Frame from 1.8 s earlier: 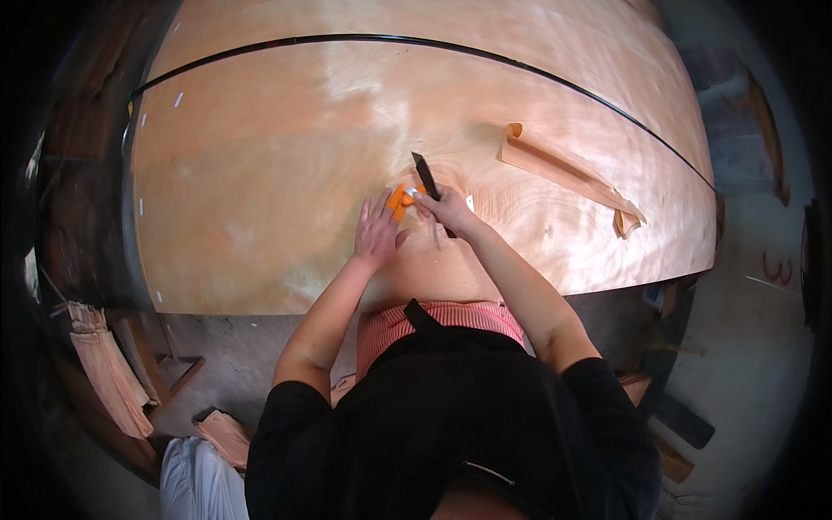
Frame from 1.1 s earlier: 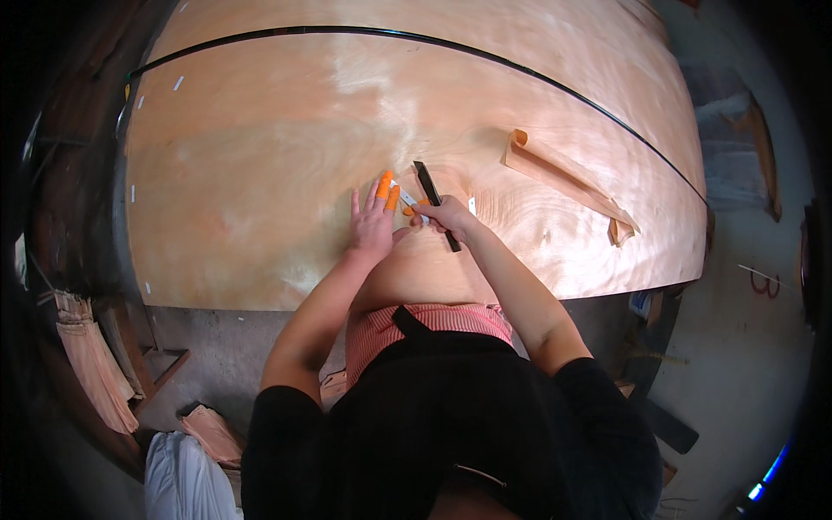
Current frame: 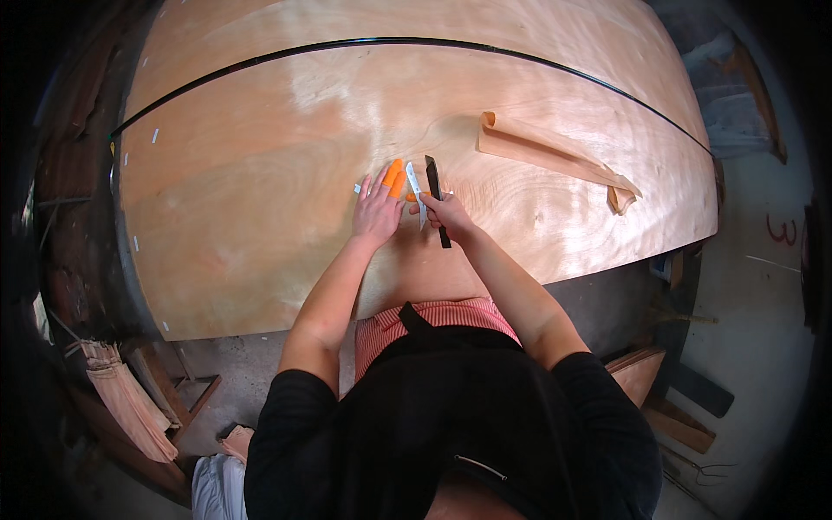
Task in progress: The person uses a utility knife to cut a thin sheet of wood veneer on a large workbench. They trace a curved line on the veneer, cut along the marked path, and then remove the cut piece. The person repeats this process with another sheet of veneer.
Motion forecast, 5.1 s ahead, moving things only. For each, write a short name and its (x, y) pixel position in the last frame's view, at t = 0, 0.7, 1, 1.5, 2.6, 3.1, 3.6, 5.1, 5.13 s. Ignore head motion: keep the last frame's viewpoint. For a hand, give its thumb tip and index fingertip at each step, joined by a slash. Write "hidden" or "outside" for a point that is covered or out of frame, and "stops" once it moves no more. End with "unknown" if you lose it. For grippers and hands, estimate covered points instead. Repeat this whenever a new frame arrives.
black utility knife: (437, 198) (448, 231) (438, 230) (565, 150) (460, 345) (373, 409) (249, 403) (111, 323) (112, 324)
small veneer sheet with cut-out holes: (559, 155) (559, 155) (559, 155) (559, 155) (419, 254) (231, 410) (161, 433) hidden hidden
white paper tape strip: (415, 186) (428, 219) (427, 238) hidden (451, 321) (358, 398) (243, 395) (110, 310) (110, 310)
left hand: (399, 202)/(400, 175) (402, 217)/(406, 190) (416, 262)/(419, 226) (418, 261)/(418, 229) (394, 345)/(400, 339) (251, 428)/(252, 419) (173, 442)/(177, 436) (73, 347)/(70, 346) (69, 336)/(66, 333)
right hand: (422, 195)/(415, 203) (435, 234)/(430, 241) (431, 244)/(430, 250) (536, 162)/(561, 148) (442, 349)/(437, 334) (365, 412)/(368, 410) (241, 399)/(245, 403) (109, 317)/(109, 317) (110, 317)/(110, 317)

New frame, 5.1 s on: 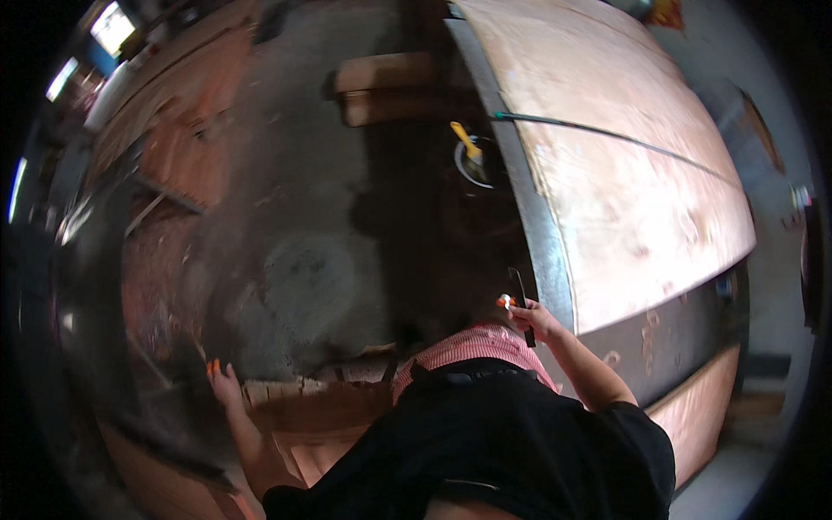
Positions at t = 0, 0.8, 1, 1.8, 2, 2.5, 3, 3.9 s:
black utility knife: (525, 315) (588, 232) (589, 228) (588, 220) (582, 230) (578, 231) (576, 230) (525, 120)
long black rod with green end cap: (634, 140) (634, 140) (634, 140) (634, 140) (634, 140) (634, 140) (634, 140) (616, 175)
white paper tape strip: (506, 302) (577, 231) (572, 225) (572, 217) (568, 226) (572, 229) (570, 226) hidden
left hand: (227, 366)/(216, 361) (496, 236)/(497, 230) (557, 232)/(561, 220) (576, 221)/(574, 223) (567, 217)/(563, 217) (567, 242)/(576, 220) (565, 252)/(575, 229) (496, 138)/(499, 132)
right hand: (513, 308)/(509, 309) (579, 235)/(575, 238) (578, 227)/(576, 231) (583, 224)/(585, 219) (577, 232)/(578, 233) (576, 236)/(579, 237) (577, 237)/(580, 242) (534, 124)/(530, 111)

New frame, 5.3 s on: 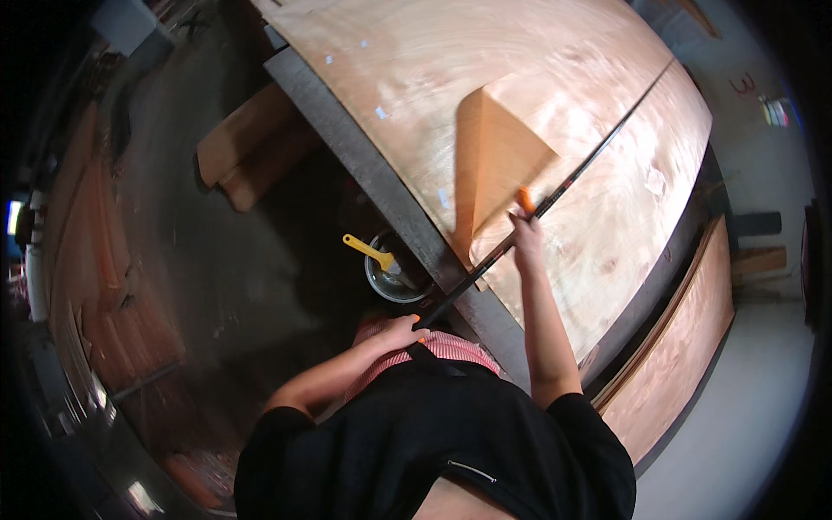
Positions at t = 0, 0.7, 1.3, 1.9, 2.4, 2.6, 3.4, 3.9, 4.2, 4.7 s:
black utility knife: (523, 214) (532, 357) (549, 314) (601, 431) (620, 478) (627, 486) (625, 506) (631, 502) (627, 496) (618, 495)
long black rod with green end cap: (572, 179) (471, 288) (503, 337) (567, 439) (601, 490) (613, 498) (608, 516) (620, 512) (614, 507) (609, 507)
large patched veneer sheet: (598, 201) (631, 207) (656, 231) (674, 309) (677, 353) (682, 369) (673, 428) (672, 431) (672, 429) (667, 424)
left hand: (429, 332)/(419, 325) (462, 312)/(458, 318) (476, 353)/(484, 338) (528, 395)/(525, 389) (572, 380)/(558, 384) (582, 384)/(565, 386) (590, 418)/(590, 418) (605, 436)/(605, 434) (608, 442)/(607, 440) (601, 452)/(597, 449)
right hand: (513, 217)/(518, 201) (541, 344)/(540, 336) (537, 305)/(535, 305) (603, 422)/(600, 425) (616, 473)/(617, 469) (624, 480)/(625, 476) (623, 502)/(620, 505) (630, 499)/(628, 501) (625, 495)/(624, 494) (618, 493)/(618, 493)

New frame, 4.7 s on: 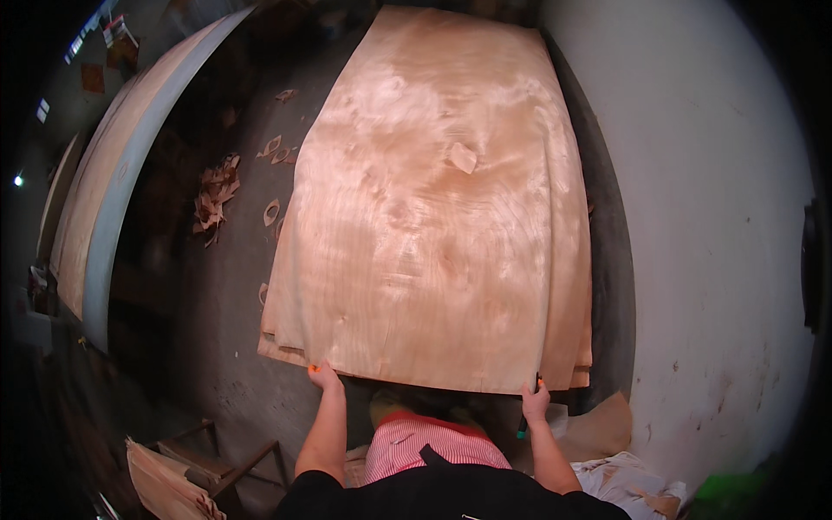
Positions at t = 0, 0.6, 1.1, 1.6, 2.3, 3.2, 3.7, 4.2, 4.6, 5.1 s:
black utility knife: (537, 385) (557, 348) (540, 359) (538, 363) (538, 391) (569, 443) hidden hidden hidden (219, 337)
long black rod with green end cap: (523, 426) (537, 384) (518, 389) (514, 393) (529, 373) (580, 285) (480, 237) (350, 242) (329, 238) (186, 186)
large patched veneer sheet: (429, 201) (413, 249) (397, 257) (405, 266) (429, 285) (457, 239) (281, 126) stops
left hand: (323, 357)/(314, 356) (336, 338)/(340, 341) (329, 341)/(330, 344) (329, 343)/(332, 345) (351, 336)/(359, 348) (377, 354)/(364, 360) (326, 350)/(315, 337) (249, 400)/(242, 391) (230, 389)/(225, 377) (170, 378)/(169, 373)
right hand: (526, 384)/(534, 381) (544, 345)/(555, 341) (529, 363)/(544, 360) (528, 367)/(540, 362) (528, 391)/(532, 398) (561, 436)/(566, 441) (457, 437)/(462, 436) (373, 450)/(382, 449) (349, 442)/(357, 439) (211, 339)/(218, 343)

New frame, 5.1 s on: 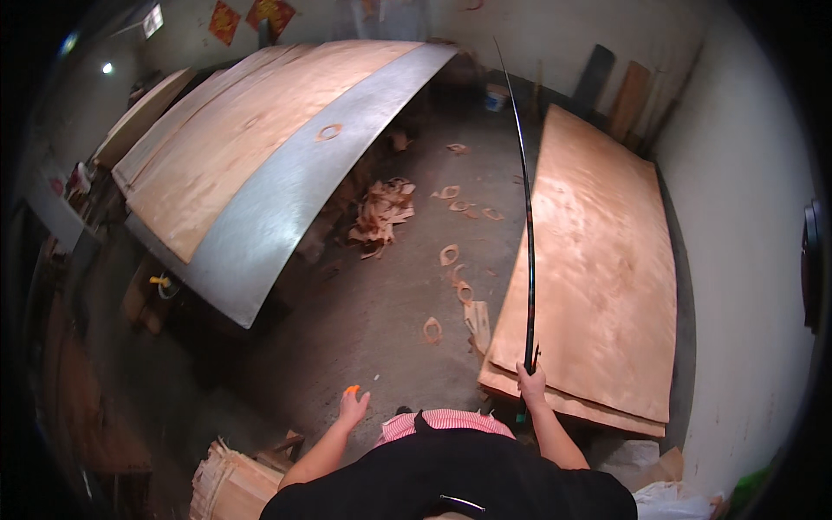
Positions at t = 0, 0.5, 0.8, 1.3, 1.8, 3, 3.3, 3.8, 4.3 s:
black utility knife: (534, 361) (421, 289) (367, 239) (359, 219) (340, 228) (335, 220) (334, 219) (430, 241) (460, 192)
long black rod with green end cap: (529, 221) (388, 177) (347, 141) (330, 128) (317, 132) (344, 126) (328, 125) (305, 161) (305, 161)
large veneer sheet with oval hole: (254, 136) (254, 136) (254, 136) (254, 136) (246, 157) (264, 157) (263, 186) stops
left hand: (369, 394)/(357, 387) (306, 347)/(296, 346) (270, 320)/(261, 320) (217, 261)/(201, 259) (189, 244)/(184, 254) (274, 270)/(279, 285) (301, 225)/(311, 238) (292, 189)/(280, 181) (400, 142)/(396, 138)
right hand: (519, 363)/(523, 368) (408, 288)/(411, 295) (358, 243)/(361, 249) (352, 223)/(354, 227) (333, 232)/(337, 234) (347, 213)/(347, 218) (338, 223)/(339, 220) (425, 235)/(428, 241) (455, 189)/(460, 196)

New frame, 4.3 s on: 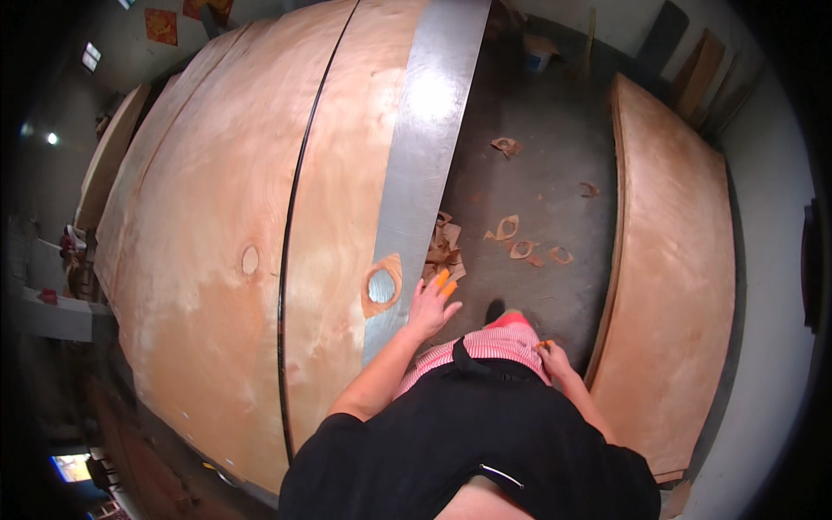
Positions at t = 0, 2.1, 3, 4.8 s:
black utility knife: (543, 344) (478, 176) (416, 269) (296, 474)
long black rod with green end cap: (294, 188) (294, 188) (403, 281) (231, 496)
large veneer sheet with oval hole: (260, 234) (322, 217) (282, 256) (282, 256)
left hand: (455, 302)/(446, 282) (420, 323)/(421, 318) (492, 397)/(493, 389) outside
right hand: (539, 347)/(543, 344) (457, 158)/(463, 162) (400, 266)/(398, 271) (282, 475)/(279, 468)

